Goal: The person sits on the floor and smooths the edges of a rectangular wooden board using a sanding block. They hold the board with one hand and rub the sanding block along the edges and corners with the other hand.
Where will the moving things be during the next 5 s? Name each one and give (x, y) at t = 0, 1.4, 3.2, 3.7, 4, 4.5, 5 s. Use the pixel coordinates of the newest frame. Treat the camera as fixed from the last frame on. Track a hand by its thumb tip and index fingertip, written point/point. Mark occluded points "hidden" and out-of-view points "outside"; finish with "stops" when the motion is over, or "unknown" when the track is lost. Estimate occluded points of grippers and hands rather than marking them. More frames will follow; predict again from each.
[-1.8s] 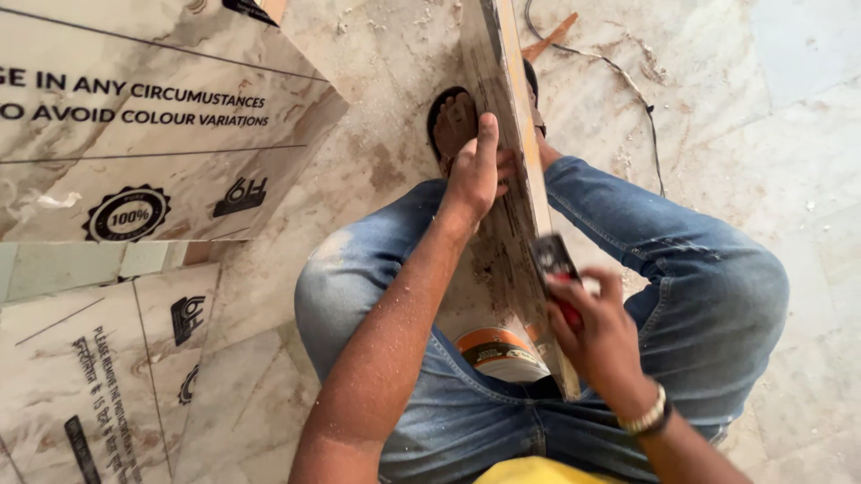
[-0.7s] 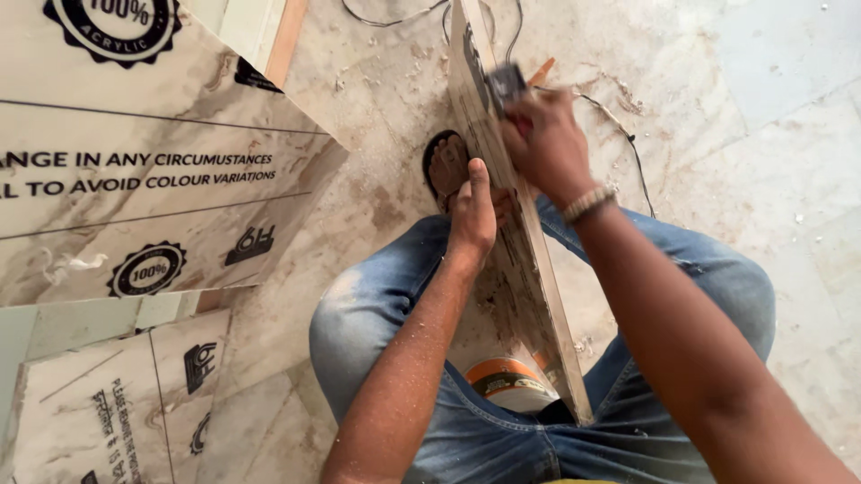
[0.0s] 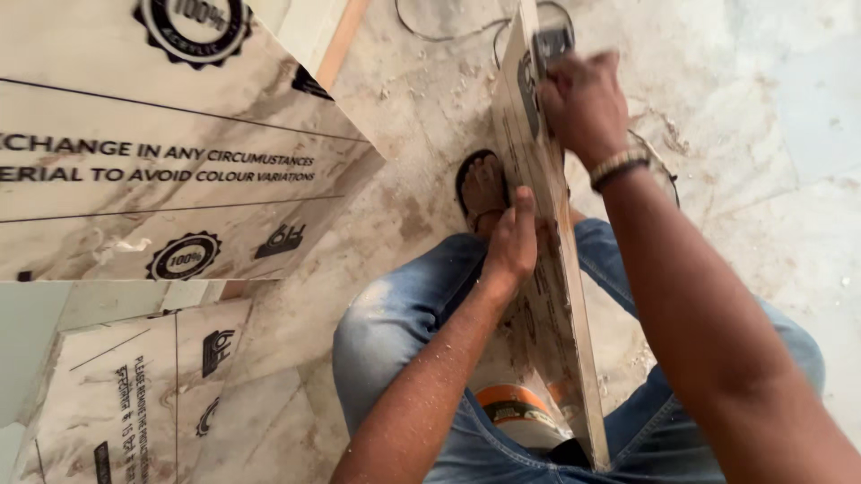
laminated wooden board: (549, 235) (542, 177) (548, 198) (560, 230) (560, 230) (560, 226) (567, 223)
small black and red hand plane: (554, 65) outside hidden (601, 346) (573, 120) (601, 319) (557, 80)
left hand: (523, 185)/(548, 195) (531, 172)/(549, 206) (500, 189)/(539, 202) (505, 188)/(546, 200) (498, 190)/(541, 201) (502, 187)/(543, 201) (499, 180)/(541, 198)
right hand: (546, 86)/(554, 74) outside unknown

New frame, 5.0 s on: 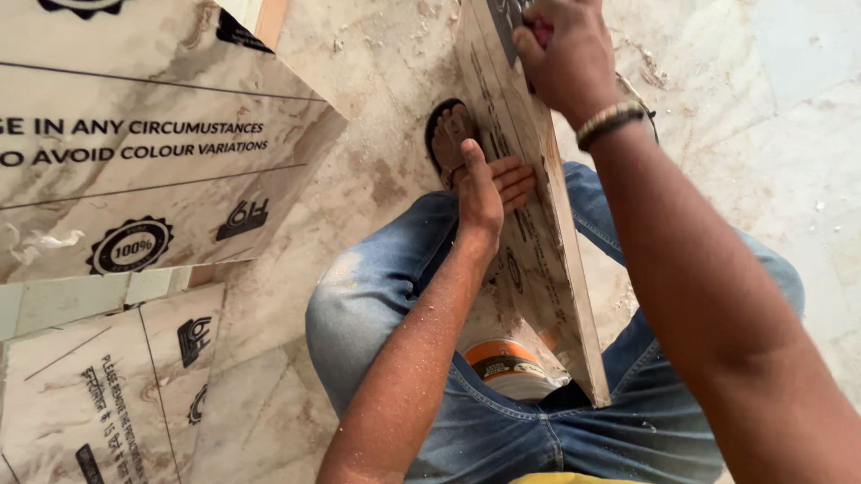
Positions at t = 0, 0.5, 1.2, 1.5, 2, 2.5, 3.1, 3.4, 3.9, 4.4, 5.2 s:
laminated wooden board: (541, 186) (538, 190) (536, 186) (539, 191) (544, 206) (546, 230) (551, 239) (550, 242) (553, 243) (550, 246) (534, 231)
small black and red hand plane: (519, 27) (585, 296) (577, 254) (604, 234) (652, 199) (665, 237) (670, 244) (669, 243) (671, 243) (669, 243) (613, 370)
left hand: (464, 145)/(513, 160) (471, 153)/(515, 166) (473, 155)/(522, 168) (477, 147)/(521, 160) (571, 213)/(522, 176) (579, 297)/(533, 253) (607, 381)/(543, 298) (606, 410)/(546, 307) (605, 395)/(556, 310) (570, 309)/(527, 270) (537, 337)/(518, 282)
right hand: (518, 45)/(530, 33) (573, 320)/(577, 297) (564, 283)/(566, 257) outside (662, 205)/(653, 198) (683, 241)/(672, 233) (689, 244)/(676, 236) (690, 244)/(677, 235) (689, 244)/(675, 236) (687, 245)/(675, 235) (607, 402)/(610, 376)

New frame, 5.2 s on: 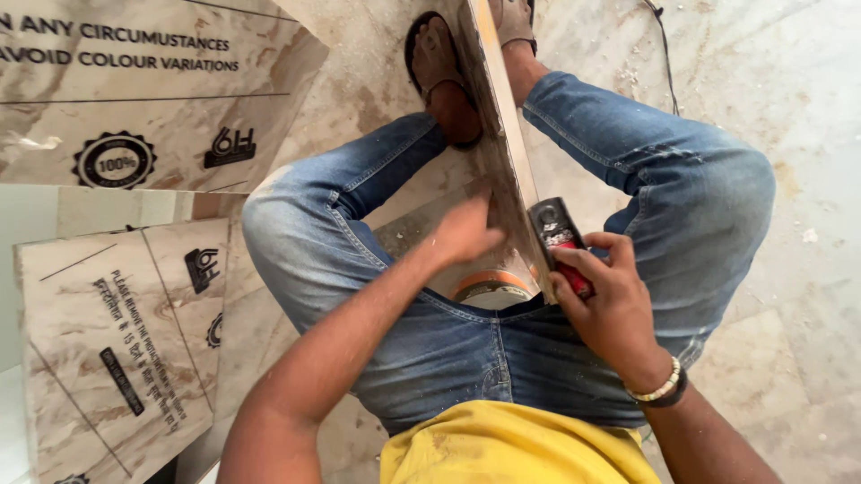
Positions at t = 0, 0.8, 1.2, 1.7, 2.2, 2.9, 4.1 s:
laminated wooden board: (503, 124) (514, 114) (498, 107) (500, 108) (512, 114) (512, 107) (503, 108)
small black and red hand plane: (562, 245) (553, 266) (518, 71) (525, 87) (567, 255) (559, 264) (530, 156)
left hand: (507, 236)/(491, 182) (529, 239)/(499, 151) (530, 237)/(503, 149) (535, 241)/(510, 157) (523, 206)/(500, 138) (524, 208)/(504, 142) (489, 158)/(491, 138)
right hand: (556, 278)/(559, 251) (538, 285)/(544, 261) (511, 112)/(519, 89) (519, 134)/(527, 112) (553, 278)/(558, 252) (546, 285)/(548, 258) (522, 186)/(530, 166)

